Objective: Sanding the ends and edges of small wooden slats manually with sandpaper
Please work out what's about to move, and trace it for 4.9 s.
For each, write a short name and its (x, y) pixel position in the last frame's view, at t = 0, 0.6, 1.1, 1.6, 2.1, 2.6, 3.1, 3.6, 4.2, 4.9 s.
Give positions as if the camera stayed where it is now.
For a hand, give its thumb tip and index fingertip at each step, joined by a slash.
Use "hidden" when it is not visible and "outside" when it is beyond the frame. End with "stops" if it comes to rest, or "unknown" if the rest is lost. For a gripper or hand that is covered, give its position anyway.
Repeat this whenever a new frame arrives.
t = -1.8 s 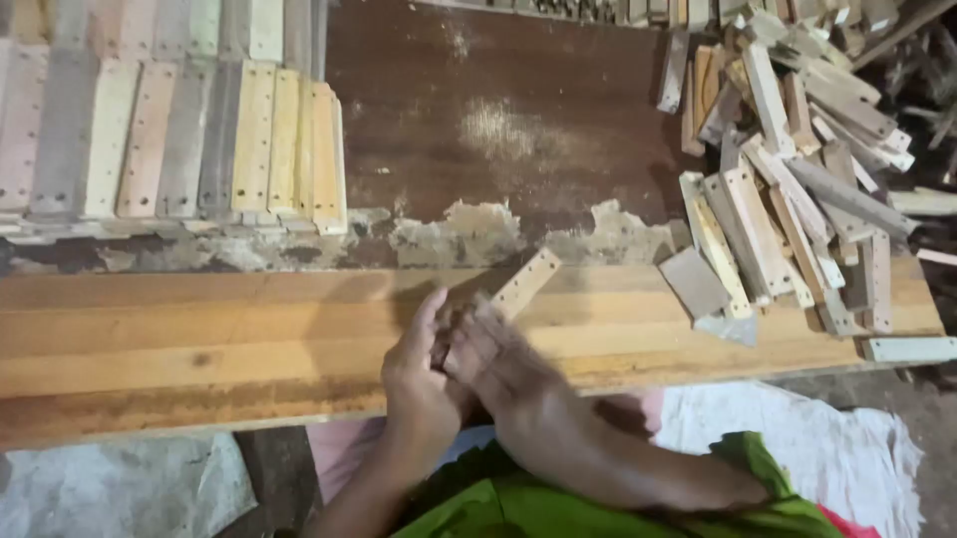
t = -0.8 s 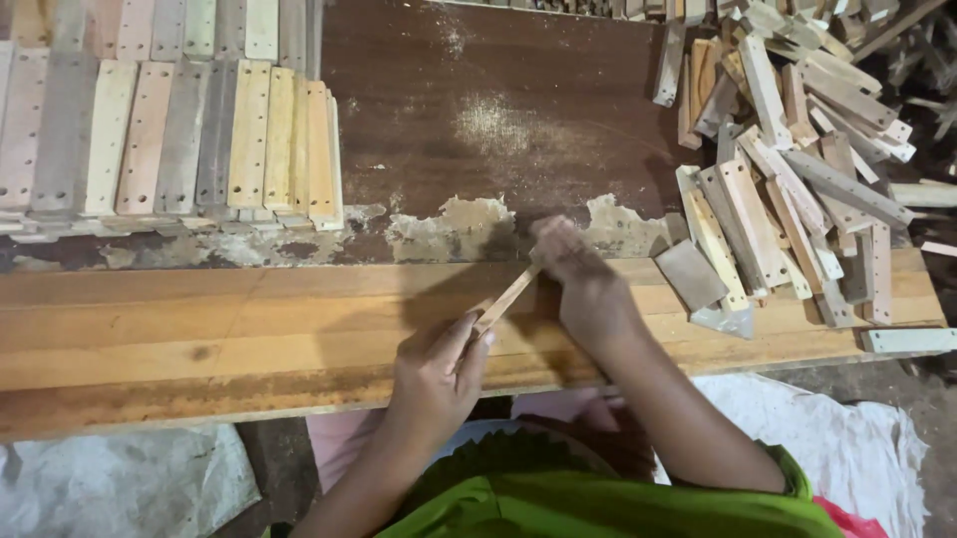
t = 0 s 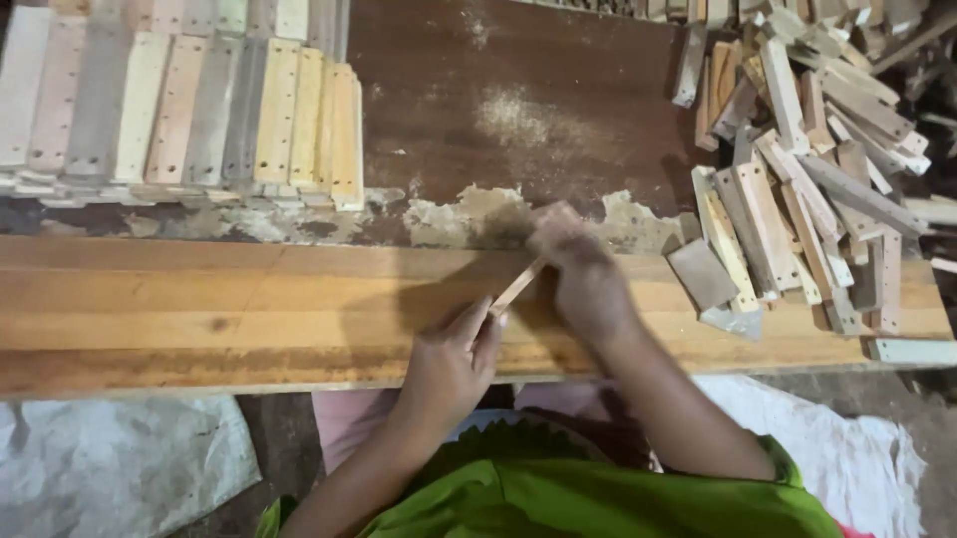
folded piece of sandpaper: (544, 235) (322, 98) (455, 129) (630, 169) (761, 267) (768, 267) (551, 255) (569, 243) (491, 333) (502, 296)
peach wooden slat with holes: (522, 281) (262, 118) (157, 91) (195, 107) stops
pale pinkish wooden slat with holes: (767, 226) (767, 226) (767, 226) (766, 204) (765, 189) (675, 209) (557, 282) (558, 290) (553, 279) (552, 282)
left hand: (496, 320)/(497, 301) (241, 210)/(260, 218) (161, 149)/(172, 200) (496, 232)/(486, 228) (732, 206)/(782, 174) (611, 234)/(630, 197) (528, 329)/(494, 283) (528, 329)/(479, 270) (500, 337)/(456, 268) (505, 341)/(458, 255)
right hand: (564, 263)/(538, 247) (273, 77)/(281, 29) (136, 53)/outside (637, 176)/(647, 171) (758, 273)/(788, 264) (765, 275)/(787, 260) (567, 294)/(548, 257) (590, 275)/(579, 232) (515, 371)/(491, 311) (510, 340)/(504, 278)

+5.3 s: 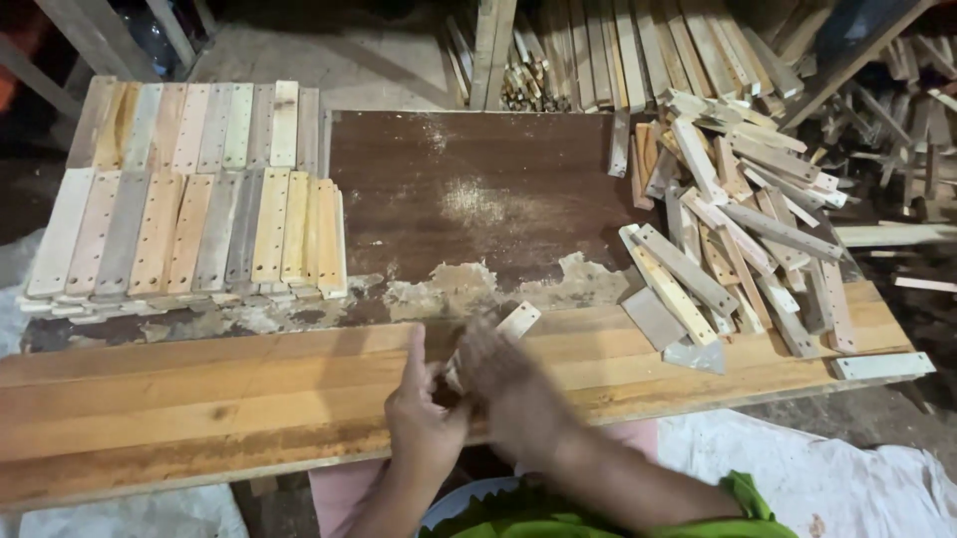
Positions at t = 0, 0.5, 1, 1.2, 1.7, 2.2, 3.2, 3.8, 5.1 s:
folded piece of sandpaper: (464, 356) (514, 297) (481, 348) (491, 343) (530, 310) (458, 398) (536, 301) (541, 303) (550, 294)
pale pinkish wooden slat with holes: (495, 341) (484, 340) (498, 354) (494, 362) (505, 359) (509, 351) (522, 325) (520, 326) (522, 344)
left hand: (472, 398)/(413, 328) (474, 376)/(462, 348) (475, 397)/(468, 379) (483, 394)/(468, 387) (484, 396)/(470, 380) (478, 410)/(421, 345) (487, 396)/(464, 363) (505, 366)/(489, 336) (494, 386)/(486, 371)
right hand: (450, 434)/(458, 339) (535, 320)/(523, 285) (501, 381)/(474, 341) (516, 359)/(494, 319) (552, 324)/(536, 299) (502, 415)/(464, 384) (562, 326)/(547, 289) (571, 331)/(541, 295) (574, 312)/(555, 288)

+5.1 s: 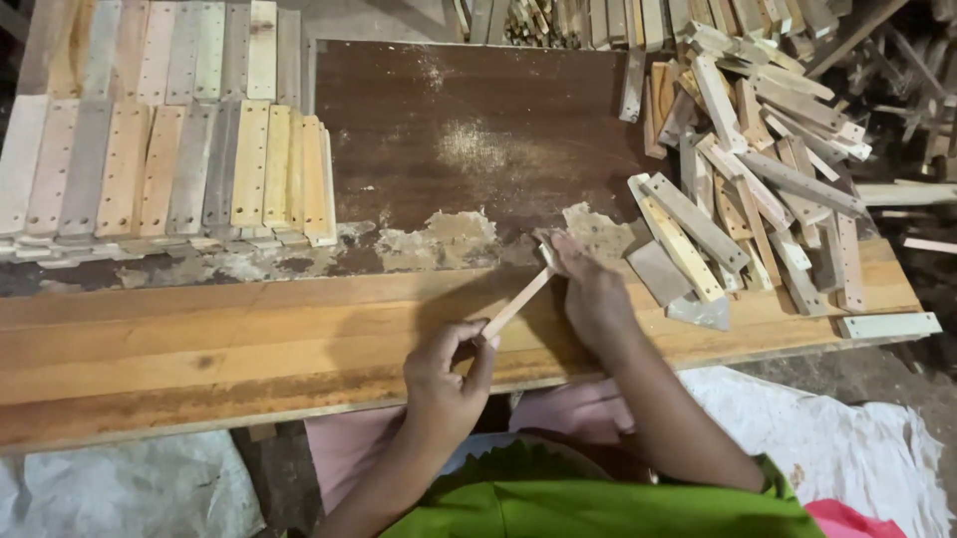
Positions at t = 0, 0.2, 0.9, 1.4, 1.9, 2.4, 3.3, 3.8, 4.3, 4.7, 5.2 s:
folded piece of sandpaper: (550, 251) (584, 230) (195, 137) (337, 141) (675, 268) (676, 262) (509, 275) (469, 341) (475, 304) (467, 313) (502, 264)
pale pinkish wooden slat with holes: (519, 302) (461, 289) (159, 160) (154, 174) stops
grey wooden slat with holes: (697, 223) (697, 223) (697, 223) (697, 223) (691, 218) (625, 214) (494, 290) (499, 279) (493, 287) (493, 288) (486, 300)
left hand: (489, 344)/(481, 329) (437, 326)/(418, 291) (165, 206)/(134, 221) (219, 204)/(178, 179) (627, 208)/(662, 167) (610, 232)/(618, 196) (482, 336)/(458, 308) (464, 350)/(455, 311) (472, 346)/(452, 312) (469, 350)/(454, 316) (474, 348)/(448, 319)
right hand: (575, 270)/(556, 244) (608, 244)/(583, 209) (195, 114)/(193, 108) (326, 89)/(323, 88) (668, 271)/(695, 264) (682, 266)/(666, 256) (542, 317)/(502, 273) (487, 356)/(469, 320) (493, 325)/(473, 297) (482, 322)/(464, 291) (536, 268)/(506, 245)

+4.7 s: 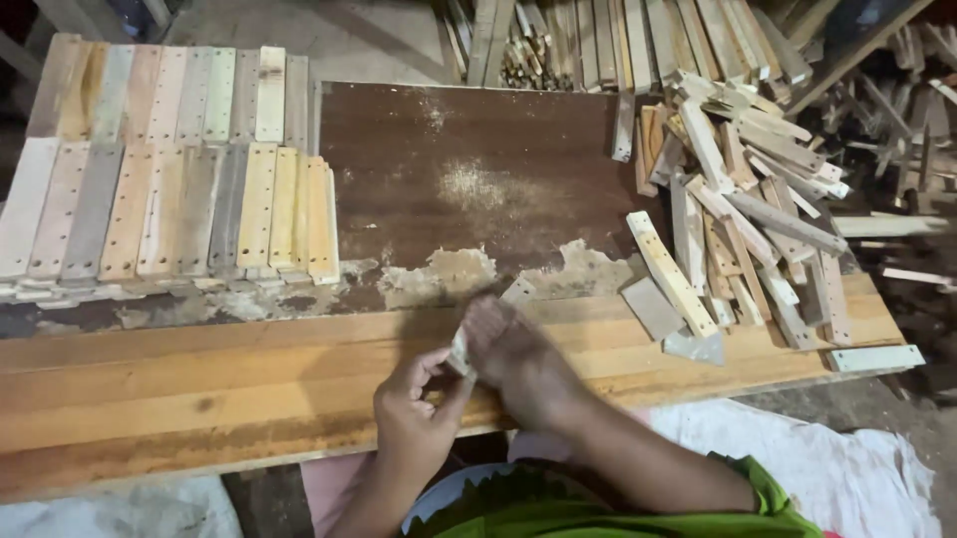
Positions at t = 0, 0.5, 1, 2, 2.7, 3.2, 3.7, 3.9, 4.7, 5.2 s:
folded piece of sandpaper: (464, 347) (498, 295) (507, 289) (504, 297) (522, 310) (483, 337) (458, 393) (517, 302) (484, 369) (457, 242)
grey wooden slat with holes: (490, 323) (482, 336) (481, 328) (482, 350) (489, 347) (488, 352) (498, 336) (489, 348) (506, 342) (348, 264)
left hand: (466, 385)/(451, 350) (471, 383)/(446, 353) (470, 371)/(452, 338) (472, 386)/(458, 375) (482, 397)/(461, 354) (480, 402)/(463, 363) (458, 403)/(454, 365) (484, 398)/(462, 359) (471, 400)/(468, 372) (340, 329)/(319, 334)
right hand: (479, 355)/(461, 324) (532, 300)/(502, 278) (524, 319)/(504, 281) (527, 310)/(510, 276) (533, 327)/(528, 294) (523, 358)/(490, 327) (460, 394)/(456, 360) (542, 324)/(516, 288) (504, 388)/(482, 342) (426, 245)/(437, 216)

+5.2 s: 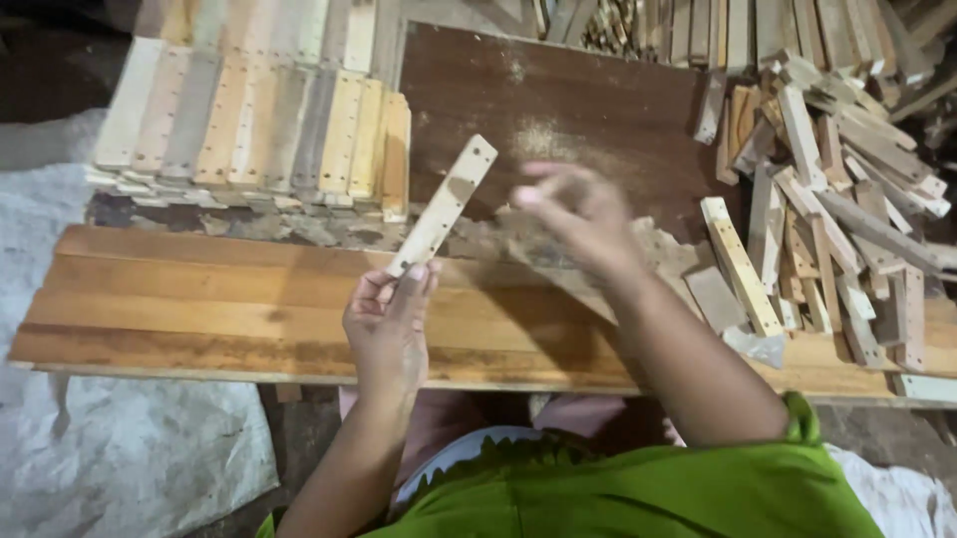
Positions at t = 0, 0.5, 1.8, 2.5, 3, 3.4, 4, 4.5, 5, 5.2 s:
folded piece of sandpaper: (550, 202) (350, 126) (688, 299) (757, 301) (575, 334) (537, 349) (603, 271) (527, 347) (528, 339) (592, 269)
grey wooden slat with holes: (444, 206) (313, 138) stops
yellow wooden slat with holes: (742, 267) (742, 267) (742, 267) (687, 262) (594, 310) (593, 308) (582, 305) (583, 301) (579, 299) (573, 293)
left hand: (426, 268)/(406, 268) (293, 179)/(288, 184) (639, 248)/(646, 226) (673, 286)/(687, 241) (569, 342)/(552, 319) (563, 336)/(546, 322) (563, 340)/(540, 319) (556, 332)/(539, 320) (548, 333)/(534, 323) (554, 327)/(535, 300)
right hand: (521, 200)/(534, 174) (318, 87)/(345, 34) (665, 293)/(667, 284) (754, 303)/(776, 292) (582, 354)/(570, 311) (563, 421)/(541, 323) (612, 310)/(593, 271) (565, 340)/(544, 301) (565, 342)/(536, 306) (607, 291)/(593, 255)

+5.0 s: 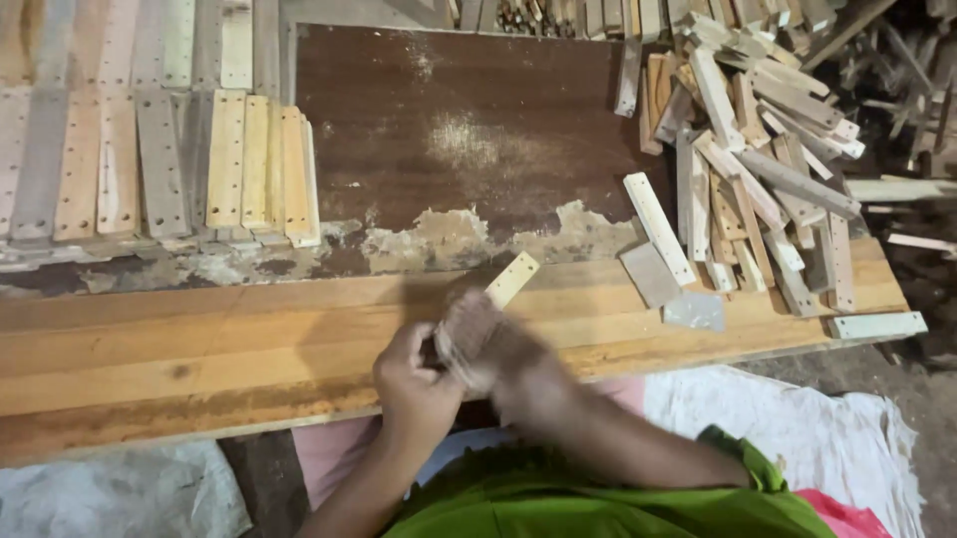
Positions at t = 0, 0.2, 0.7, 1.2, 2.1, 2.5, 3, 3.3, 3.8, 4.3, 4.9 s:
folded piece of sandpaper: (453, 347) (516, 261) (533, 268) (514, 251) (490, 303) (479, 307) (517, 259) (521, 257) (519, 276) (591, 198) (263, 125)
yellow wooden slat with holes: (492, 300) (483, 296) (501, 302) (489, 301) (500, 302) (496, 301) (488, 301) (488, 295) (502, 308) (459, 269) (191, 140)
left hand: (466, 341)/(450, 333) (470, 335)/(448, 307) (474, 343)/(468, 314) (468, 340)/(469, 317) (476, 354)/(422, 295) (476, 352)/(423, 296) (475, 344)/(436, 293) (475, 333)/(471, 332) (478, 353)/(477, 334) (433, 321)/(431, 301) (210, 206)/(242, 210)
right hand: (494, 343)/(457, 311) (534, 281)/(514, 246) (548, 287)/(526, 262) (534, 285)/(507, 247) (521, 329)/(507, 296) (493, 311)/(512, 312) (535, 272)/(515, 232) (538, 275)/(525, 246) (534, 308)/(504, 273) (588, 209)/(564, 183) (214, 116)/(248, 77)

